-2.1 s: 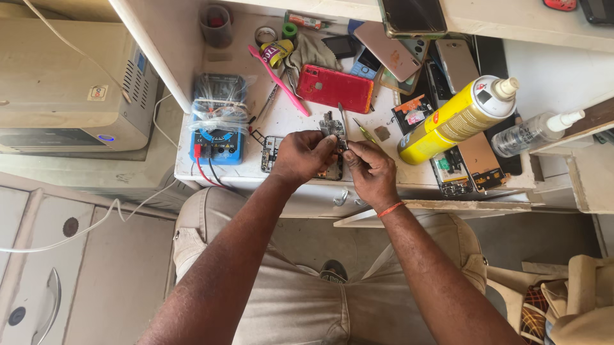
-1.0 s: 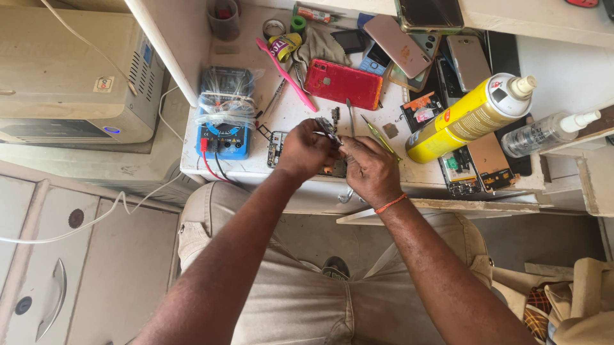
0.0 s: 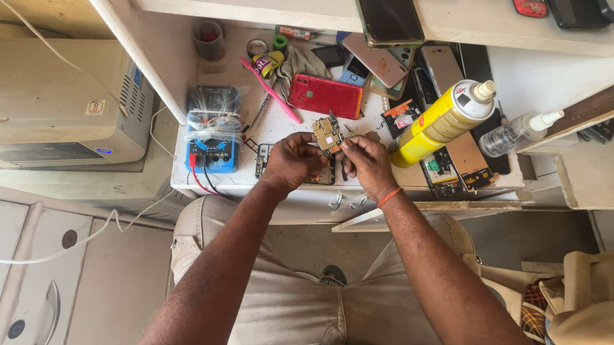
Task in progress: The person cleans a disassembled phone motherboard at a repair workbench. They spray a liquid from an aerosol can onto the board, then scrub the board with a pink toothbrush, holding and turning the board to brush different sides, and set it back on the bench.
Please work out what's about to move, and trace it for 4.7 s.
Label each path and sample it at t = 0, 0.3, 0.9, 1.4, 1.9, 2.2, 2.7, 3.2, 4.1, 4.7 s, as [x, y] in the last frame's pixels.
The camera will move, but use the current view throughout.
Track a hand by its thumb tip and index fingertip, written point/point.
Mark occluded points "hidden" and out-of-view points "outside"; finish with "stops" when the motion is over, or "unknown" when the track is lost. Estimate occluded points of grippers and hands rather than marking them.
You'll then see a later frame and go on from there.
phone motherboard: [328, 134] [325, 140] [318, 161] [323, 153] [320, 160] [312, 148] [304, 138] [305, 140] [318, 156] [317, 154]
left hand: [331, 156]/[327, 137] [325, 147]/[321, 127] [310, 160]/[308, 157] [299, 163]/[291, 130] [305, 176]/[309, 139] [299, 163]/[295, 131] [296, 155]/[286, 125] [295, 156]/[286, 128] [301, 169]/[305, 136] [299, 166]/[302, 133]
right hand: [342, 139]/[337, 147] [341, 139]/[337, 146] [330, 176]/[336, 146] [327, 174]/[345, 148] [326, 173]/[337, 144] [332, 168]/[335, 145] [302, 173]/[301, 168] [334, 127]/[334, 127] [323, 168]/[332, 140] [321, 170]/[334, 139]

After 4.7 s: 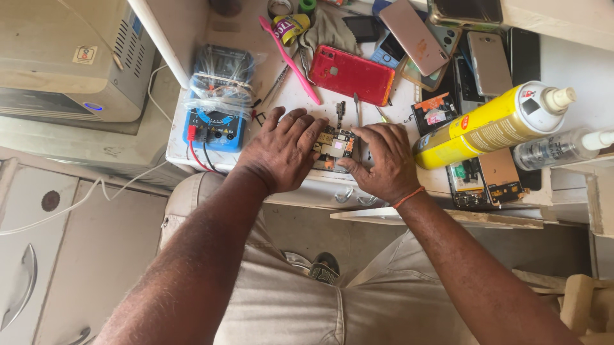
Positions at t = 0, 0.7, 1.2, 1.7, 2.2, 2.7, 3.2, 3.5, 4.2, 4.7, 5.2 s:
left hand: [313, 154]/[321, 117] [312, 158]/[312, 119] [308, 148]/[313, 119] [309, 150]/[312, 121] [309, 152]/[306, 118] [309, 152]/[305, 119] [310, 153]/[306, 119] [309, 154]/[307, 121] stops

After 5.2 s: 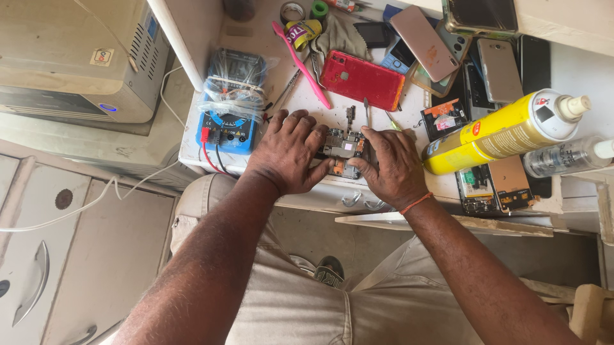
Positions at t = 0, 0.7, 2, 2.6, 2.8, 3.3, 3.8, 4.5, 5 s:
yellow aerosol can: [500, 132] [500, 132] [500, 132] [500, 132] [500, 132] [500, 132] [500, 132] [500, 132] [519, 140]
left hand: [329, 162]/[320, 127] [324, 157]/[318, 137] [323, 158]/[319, 134] [319, 158]/[322, 135] [318, 161]/[321, 134] [316, 161]/[320, 134] [319, 149]/[313, 137] [318, 148]/[307, 133] [317, 150]/[306, 131]
right hand: [350, 163]/[365, 128] [355, 157]/[363, 128] [358, 157]/[367, 141] [363, 162]/[365, 156] [363, 163]/[363, 158] [367, 166]/[357, 162] [353, 160]/[363, 137] [440, 163]/[499, 148] [529, 136]/outside

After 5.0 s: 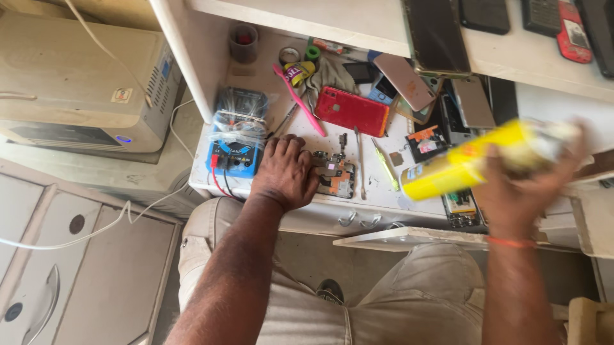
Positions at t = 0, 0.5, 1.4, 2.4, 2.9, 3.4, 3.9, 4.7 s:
yellow aerosol can: [487, 159] [468, 208] [469, 205] [390, 191] [389, 187] [394, 186] [391, 189] [400, 191]
right hand: [493, 155]/[568, 131] [513, 181]/[478, 171] [470, 158]/[422, 167] [357, 191]/[334, 148] [354, 186]/[333, 147] [352, 181]/[334, 145] [342, 179]/[326, 143] [352, 184]/[337, 147]

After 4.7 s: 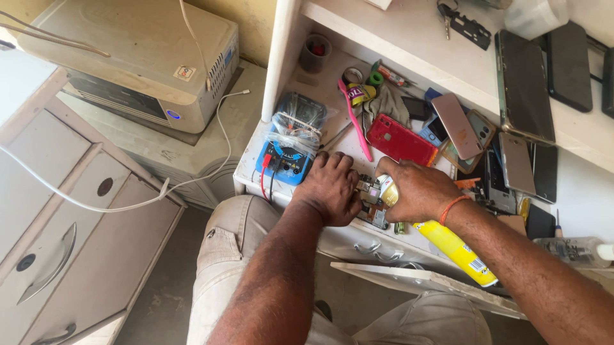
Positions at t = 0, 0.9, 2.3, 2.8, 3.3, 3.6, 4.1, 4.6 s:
yellow aerosol can: [437, 235] [452, 246] [421, 307] [440, 244] [439, 240] [441, 238] [459, 241] [532, 223]
left hand: [357, 200]/[345, 179] [355, 199]/[346, 179] [356, 198]/[361, 168] stops
right hand: [393, 216]/[384, 176] [417, 213]/[407, 171] [402, 245]/[385, 229] [393, 225]/[386, 180] [392, 221]/[384, 178] [392, 220]/[383, 180] [406, 220]/[401, 168] [529, 205]/outside

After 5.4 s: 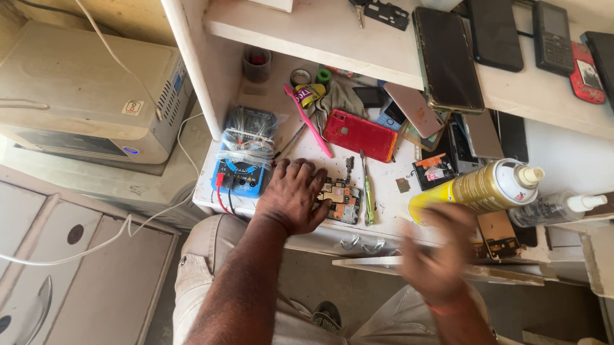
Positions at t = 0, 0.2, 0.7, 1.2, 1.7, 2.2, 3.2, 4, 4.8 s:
pink toothbrush: [308, 122] [308, 121] [318, 106] [355, 205] [350, 208] [363, 195] [358, 204] [356, 204] [357, 200]
right hand: [408, 222]/[422, 210] [336, 154]/[335, 148] [323, 124]/[328, 125] [360, 228]/[355, 203] [357, 235]/[350, 209] [369, 220]/[363, 196] [368, 215]/[359, 196] [362, 225]/[354, 203] [368, 214]/[357, 197]

